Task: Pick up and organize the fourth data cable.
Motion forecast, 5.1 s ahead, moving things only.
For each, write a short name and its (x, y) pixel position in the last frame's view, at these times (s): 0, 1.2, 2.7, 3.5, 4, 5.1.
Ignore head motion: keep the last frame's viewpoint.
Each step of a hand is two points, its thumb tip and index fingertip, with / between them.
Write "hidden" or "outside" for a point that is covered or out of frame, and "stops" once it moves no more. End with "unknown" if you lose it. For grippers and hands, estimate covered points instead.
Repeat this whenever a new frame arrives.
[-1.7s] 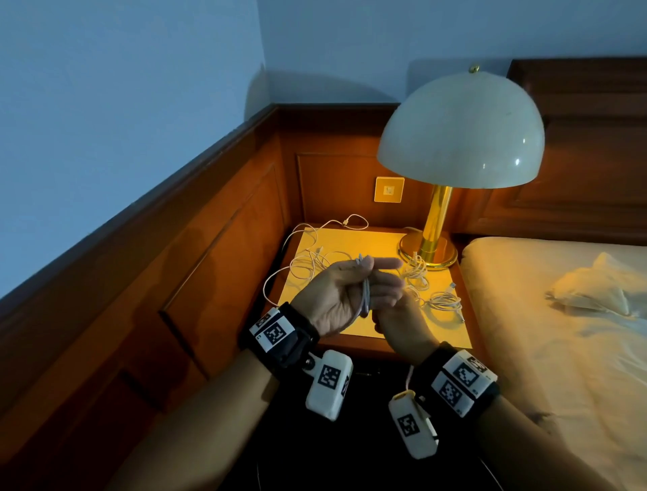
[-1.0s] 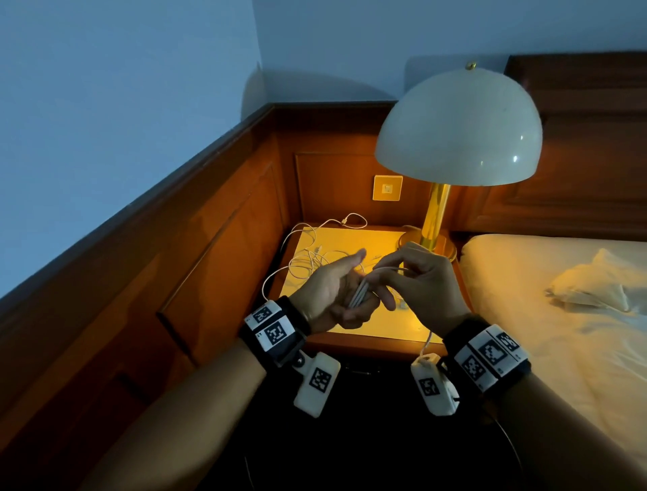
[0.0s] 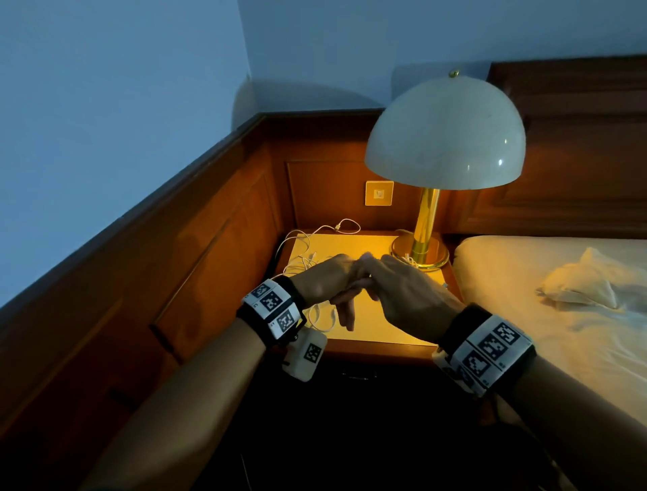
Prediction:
white data cable: (360, 280) (365, 288) (376, 291) (381, 280) (378, 278) (408, 248)
left hand: (368, 259)/(370, 298) (357, 261)/(356, 281) (372, 258)/(382, 276) (365, 277)/(364, 283) (377, 275)/(359, 261) (408, 242)/(400, 287)
right hand: (366, 282)/(360, 281) (384, 269)/(371, 276) (384, 267)/(380, 274) (393, 260)/(393, 266) (390, 257)/(388, 274) (414, 216)/(400, 237)

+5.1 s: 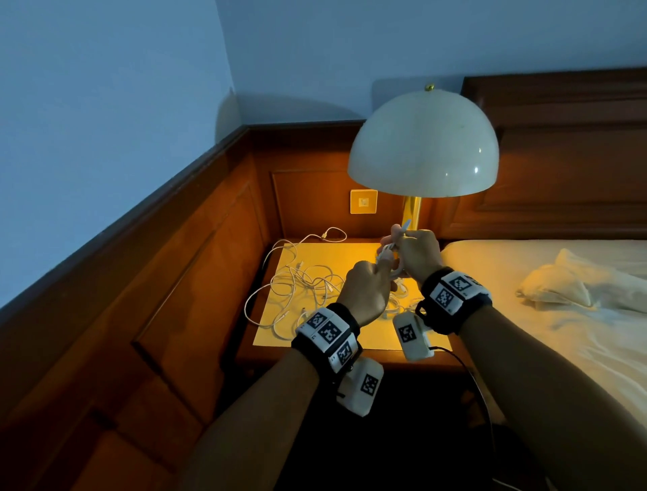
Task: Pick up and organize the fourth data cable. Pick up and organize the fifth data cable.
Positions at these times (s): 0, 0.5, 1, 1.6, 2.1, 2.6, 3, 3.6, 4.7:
white data cable: (390, 255) (379, 276) (360, 319) (377, 328) (390, 325) stops
white data cable: (283, 302) (283, 302) (283, 302) (283, 302) (283, 302) (288, 283) (265, 258) (274, 240) (293, 227)
left hand: (390, 250)/(383, 294) (370, 273)/(366, 304) (343, 320)/(340, 326) (347, 327)/(353, 307) (319, 334)/(319, 322) (308, 295)/(308, 303) (237, 223)/(244, 230) (282, 241)/(283, 249) (289, 224)/(292, 235)
right hand: (395, 224)/(382, 245) (393, 236)/(378, 256) (377, 297)/(368, 312) (394, 355)/(390, 350) (388, 344)/(395, 339) (357, 310)/(355, 299) (311, 290)/(310, 297) (300, 246)/(297, 249) (309, 255)/(308, 255)

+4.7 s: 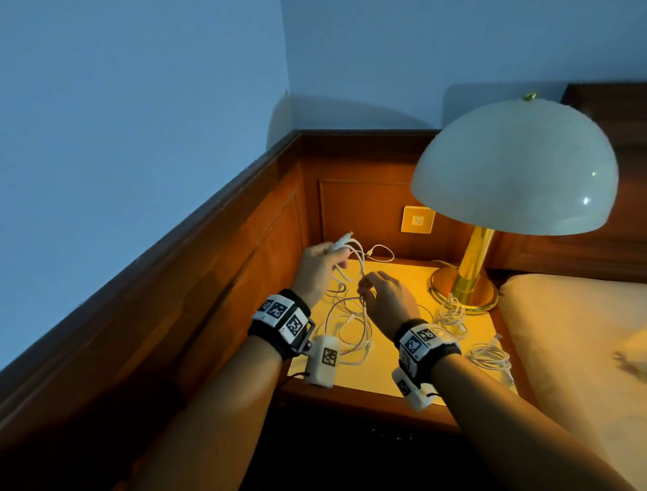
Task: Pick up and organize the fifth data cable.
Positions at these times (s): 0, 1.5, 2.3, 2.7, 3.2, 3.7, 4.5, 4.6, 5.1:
white data cable: (359, 265) (355, 296) (435, 424) (451, 413) (419, 426) (413, 403) (440, 428) (436, 418) (441, 425)
left hand: (346, 252)/(348, 264) (337, 315)/(334, 336) (419, 388)/(410, 394) (371, 384)/(394, 417) (417, 363)/(438, 418) (408, 333)/(434, 346) (430, 354)/(459, 382) (421, 340)/(455, 357) (434, 364)/(429, 410)
right hand: (362, 286)/(361, 286) (378, 276)/(377, 267) (421, 376)/(429, 365) (453, 376)/(444, 386) (419, 371)/(415, 362) (402, 409)/(397, 422) (432, 376)/(421, 379) (423, 392)/(417, 411) (431, 390)/(440, 400)

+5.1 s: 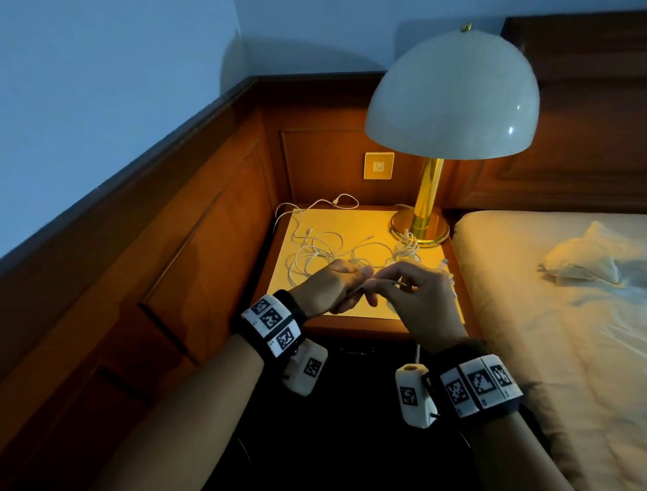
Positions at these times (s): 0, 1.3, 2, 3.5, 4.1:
white data cable: (362, 285) (374, 296) (381, 269) (390, 280) (384, 264)
left hand: (374, 266)/(370, 303) (388, 273)/(390, 313) (386, 275)/(380, 290) (378, 251)/(381, 272) (374, 243)/(380, 264)
right hand: (369, 283)/(376, 288) (388, 285)/(389, 285) (377, 302)/(373, 313) (405, 250)/(397, 245) (376, 267)/(376, 266)

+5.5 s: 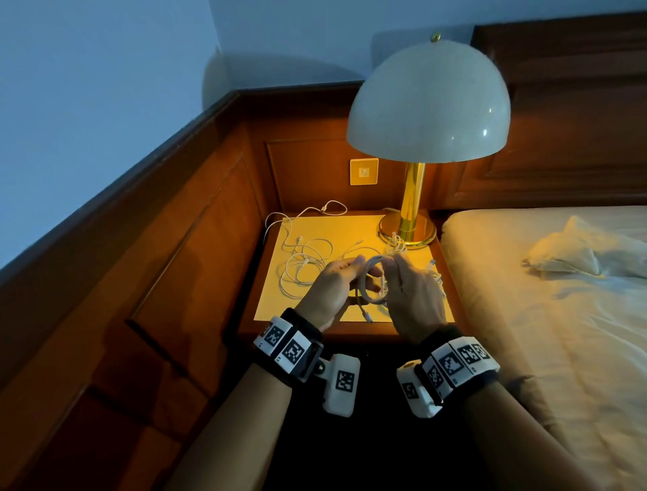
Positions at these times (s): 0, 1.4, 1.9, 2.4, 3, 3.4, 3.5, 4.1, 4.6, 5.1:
white data cable: (373, 280) (374, 264) (374, 250) (388, 181) (366, 228) (375, 234) (373, 237) (360, 261) (352, 276) (359, 287)
left hand: (361, 258)/(379, 276) (370, 258)/(360, 256) (352, 242)/(360, 238) (360, 245)/(369, 267) (364, 226)/(373, 234) (378, 226)/(385, 241) (367, 232)/(380, 248) (339, 234)/(345, 255) (331, 256)/(325, 277) (328, 285)/(342, 281)
right hand: (386, 260)/(384, 276) (389, 246)/(381, 268) (395, 226)/(385, 248) (402, 149)/(402, 177) (385, 203)/(379, 231) (388, 201)/(380, 227) (384, 204)/(377, 228) (385, 257)/(369, 273) (375, 265)/(364, 279) (368, 281)/(371, 293)

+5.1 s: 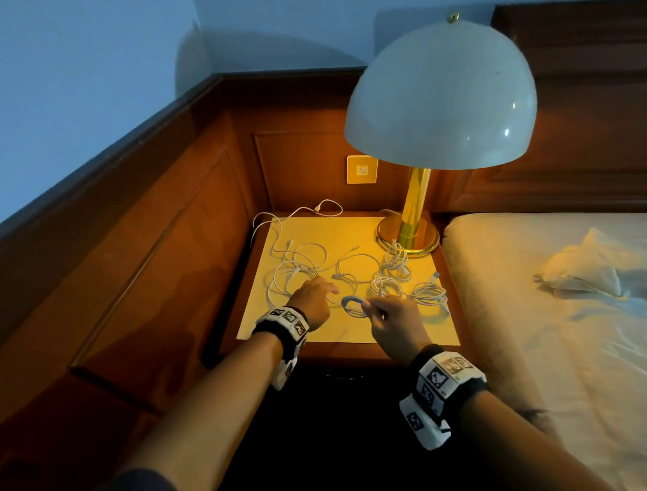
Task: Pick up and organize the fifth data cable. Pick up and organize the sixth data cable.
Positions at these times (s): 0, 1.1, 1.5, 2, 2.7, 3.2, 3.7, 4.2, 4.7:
white data cable: (290, 277) (275, 270) (273, 242) (205, 186) (246, 262) (231, 230) (345, 401) (321, 464) (338, 386)
left hand: (320, 301)/(336, 296) (303, 273)/(307, 272) (283, 207)/(290, 207) (169, 151)/(170, 150) (252, 225)/(243, 234) (170, 227)/(180, 252) (331, 363)/(351, 388) (337, 365)/(325, 402) (344, 353)/(361, 411)
right hand: (366, 303)/(369, 317) (342, 312)/(347, 306) (305, 241)/(324, 201) (252, 285)/(259, 258) (257, 216)/(254, 228) (316, 280)/(306, 296) (360, 321)/(347, 334) (353, 344)/(349, 336) (365, 330)/(360, 335)

